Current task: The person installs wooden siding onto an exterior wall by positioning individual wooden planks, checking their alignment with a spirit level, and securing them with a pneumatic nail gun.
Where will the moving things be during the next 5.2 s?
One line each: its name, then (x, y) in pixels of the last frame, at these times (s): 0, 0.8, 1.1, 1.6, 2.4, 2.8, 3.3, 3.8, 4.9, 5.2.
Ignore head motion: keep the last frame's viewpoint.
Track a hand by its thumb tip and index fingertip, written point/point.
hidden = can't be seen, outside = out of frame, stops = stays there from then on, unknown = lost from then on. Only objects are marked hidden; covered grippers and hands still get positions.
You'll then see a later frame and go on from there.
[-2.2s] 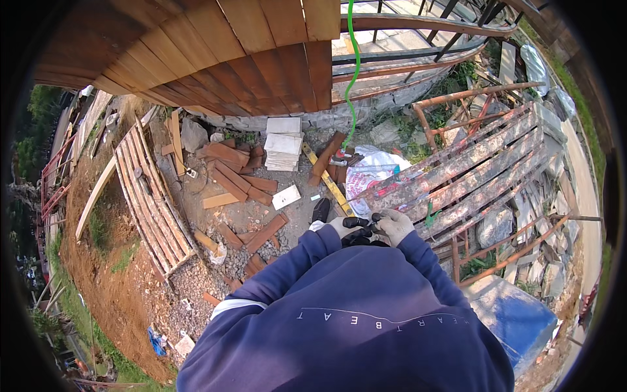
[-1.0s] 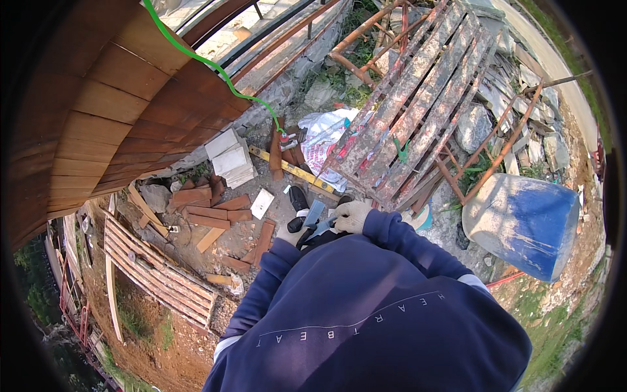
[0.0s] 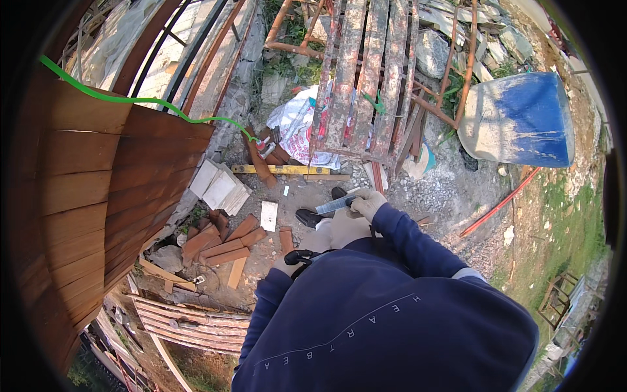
silver strip of nails: (300, 217) (283, 210) (267, 185) (265, 178) (296, 177) (293, 180) (291, 187) (295, 185) (279, 182) (287, 174)
silver strip of nails: (334, 205) (389, 177) (419, 168) (412, 180) hidden hidden hidden hidden (413, 169) (413, 169)
silver strip of nails: hidden hidden hidden hidden hidden hidden (291, 184) (295, 180) (360, 144) (416, 184)
left hand: (307, 263)/(310, 253) (281, 214)/(281, 213) (266, 186)/(266, 187) (262, 180)/(262, 179) (296, 184)/(294, 177) (292, 188)/(293, 180) (291, 190)/(293, 183) (293, 183)/(299, 178) (276, 183)/(280, 178) (284, 174)/(288, 171)
right hand: (353, 205)/(348, 202) (400, 186)/(400, 183) (422, 176)/(424, 174) (419, 188)/(418, 186) (397, 162)/(399, 156) (307, 158)/(298, 154) (299, 182)/(289, 179) (297, 180)/(291, 174) (372, 145)/(371, 140) (424, 188)/(424, 187)

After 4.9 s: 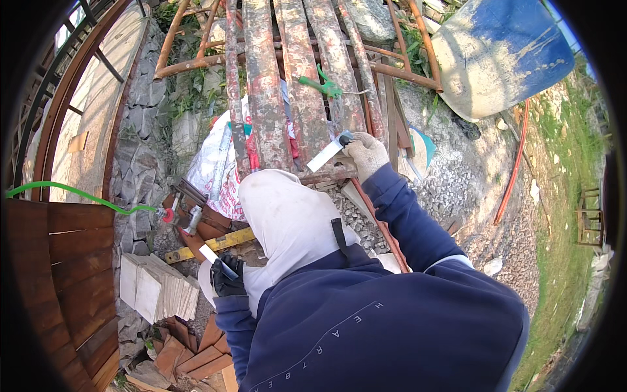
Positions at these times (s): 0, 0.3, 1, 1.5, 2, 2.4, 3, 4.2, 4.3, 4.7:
silver and red pneumatic nail gun: (187, 211) (187, 211) (187, 211) (187, 211) (198, 191) (206, 178) (202, 197) (371, 34) (366, 44) (387, 44)
green air hose: (78, 192) (78, 192) (78, 192) (78, 192) (78, 192) (77, 101) (70, 117) (73, 128) (75, 133) (70, 79)
silver strip of nails: (218, 262) (227, 245) (227, 245) (244, 244) (235, 270) (235, 272) (227, 260) (237, 240) stops
silver strip of nails: (326, 155) (429, 190) (419, 174) hidden hidden hidden hidden hidden hidden hidden
left hand: (212, 264)/(218, 255) (222, 247)/(228, 240) (224, 248)/(228, 241) (245, 249)/(246, 240) (246, 280)/(242, 263) (247, 279)/(245, 266) (249, 272)/(250, 255) (245, 244)/(253, 234) (247, 245)/(254, 235) (250, 243)/(252, 232)
right hand: (347, 147)/(342, 139) (442, 191)/(440, 190) (419, 192)/(417, 193) (241, 143)/(229, 133) (175, 220)/(171, 212) (220, 211)/(220, 205) (220, 212)/(210, 203) (433, 69)/(417, 14) (425, 71)/(406, 24) (422, 67)/(408, 27)

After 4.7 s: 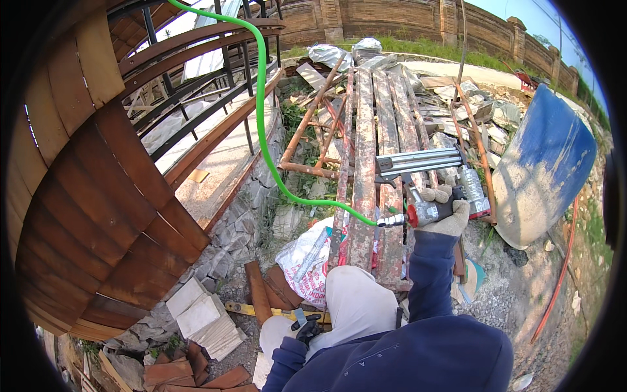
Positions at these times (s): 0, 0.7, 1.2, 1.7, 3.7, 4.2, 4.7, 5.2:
silver and red pneumatic nail gun: (441, 188) (456, 187) (377, 220) (348, 256) (352, 261) stops
green air hose: (263, 142) (274, 99) (198, 183) (178, 232) (188, 226) (179, 231) (186, 223) (186, 225)
silver strip of nails: (299, 318) (304, 315) (294, 293) hidden (287, 231) hidden hidden hidden
left hand: (313, 322)/(316, 316) (318, 324)/(318, 316) (300, 292)/(296, 263) (305, 290)/(284, 253) (296, 253)/(302, 247) (313, 254)/(311, 239) (319, 261)/(316, 243) (319, 262)/(316, 251)
right hand: (457, 201)/(452, 177) (471, 208)/(468, 178) (397, 246)/(381, 224) (371, 274)/(352, 262) (363, 280)/(351, 261) (350, 289)/(340, 267) stops

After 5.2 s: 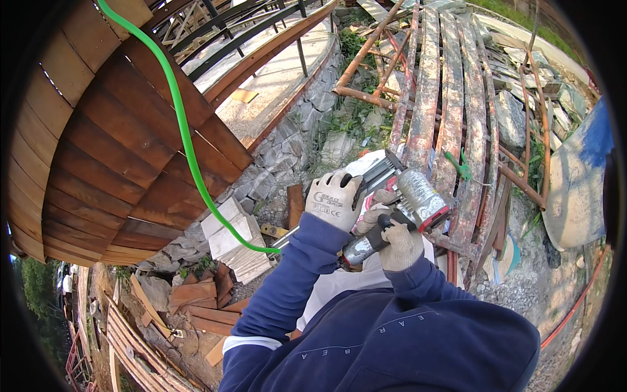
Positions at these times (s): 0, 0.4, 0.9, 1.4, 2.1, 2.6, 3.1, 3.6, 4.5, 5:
silver and red pneumatic nail gun: (392, 204) (388, 206) (378, 211) (369, 217) (378, 212) (375, 197) (383, 198) (386, 196) (327, 174) (295, 172)
green air hose: (184, 132) (184, 134) (215, 149) (187, 189) (307, 120) (345, 104) (414, 88) (413, 34) (233, 124) (175, 153)
brown wooden siding plank: (295, 205) (295, 205) (295, 205) (295, 205) (295, 205) (295, 205) (295, 205) (265, 212) (250, 153) (244, 127)
left hand: (359, 193)/(358, 180) (360, 202)/(358, 183) (231, 327)/(262, 302) (219, 239)/(245, 226) (282, 229)/(295, 223) (312, 274)/(312, 268) (301, 276)/(307, 277) (301, 240)/(303, 240) (235, 132)/(230, 122) (227, 106)/(224, 96)
right hand: (388, 234)/(378, 206) (390, 233)/(378, 206) (404, 221)/(389, 198) (398, 232)/(376, 202) (402, 208)/(387, 200) (398, 191)/(388, 187) (401, 188)/(387, 186) (408, 191)/(393, 188) (341, 171)/(330, 168) (304, 169)/(291, 166)

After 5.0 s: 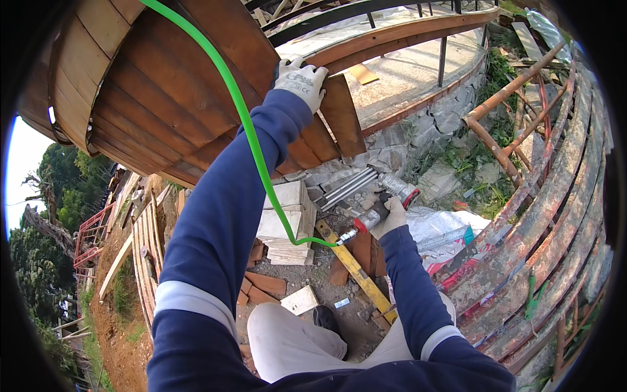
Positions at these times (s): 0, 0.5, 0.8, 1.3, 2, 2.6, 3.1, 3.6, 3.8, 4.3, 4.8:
silver and red pneumatic nail gun: (374, 199) (346, 176) (347, 175) (347, 173) (349, 174) (347, 175) (348, 173) (345, 171) (346, 172) (398, 175) (380, 122)
green air hose: (245, 118) (180, 107) (174, 110) (195, 110) (174, 118) (180, 112) (180, 121) (174, 122) (178, 118) (255, 111) (306, 79)
brown wooden siding plank: (341, 116) (341, 107) (341, 106) (329, 97) (332, 108) (331, 109) (329, 107) (327, 107) (326, 107) (328, 108) (331, 110)
left hand: (320, 90)/(321, 74) (312, 90)/(319, 68) (307, 92)/(318, 70) (340, 123)/(354, 109) (334, 119)/(346, 110) (334, 123)/(345, 109) (335, 125)/(345, 110) (335, 125)/(346, 111) (336, 125)/(346, 111) (331, 149)/(340, 135) (212, 34)/(187, 9)
right hand: (385, 201)/(373, 189) (361, 182)/(349, 167) (361, 178)/(349, 165) (361, 177)/(349, 164) (361, 177)/(352, 164) (358, 179)/(350, 166) (360, 178)/(351, 165) (357, 176)/(350, 164) (358, 178)/(351, 165) (406, 181)/(399, 164) (361, 156)/(364, 127)

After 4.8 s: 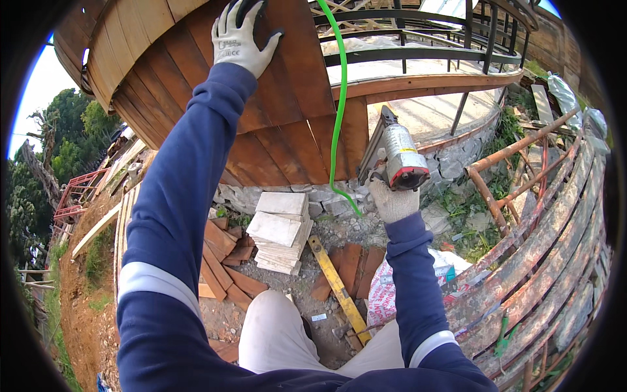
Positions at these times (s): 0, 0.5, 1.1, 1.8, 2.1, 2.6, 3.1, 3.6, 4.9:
silver and red pneumatic nail gun: (397, 157) (366, 138) (365, 141) (411, 247) (393, 248) (337, 269) (322, 272) (307, 275) (320, 250)
green air hose: (342, 103) (354, 95) (348, 95) (410, 171) (431, 97) (364, 80) (356, 84) (338, 122) (318, 130)
yellow spirit level: (339, 289) (339, 289) (339, 289) (339, 289) (339, 289) (339, 289) (351, 307) (350, 279) (391, 173)
left hand: (275, 36)/(262, 3) (300, 51)/(279, 18) unknown
right hand: (373, 182)/(382, 157) (350, 162)/(353, 157) (348, 164)/(351, 153) (428, 245)/(423, 240) (414, 245)/(401, 241) (349, 261)/(331, 280) (344, 304)/(354, 292) (347, 294)/(357, 288) (378, 187)/(393, 179)

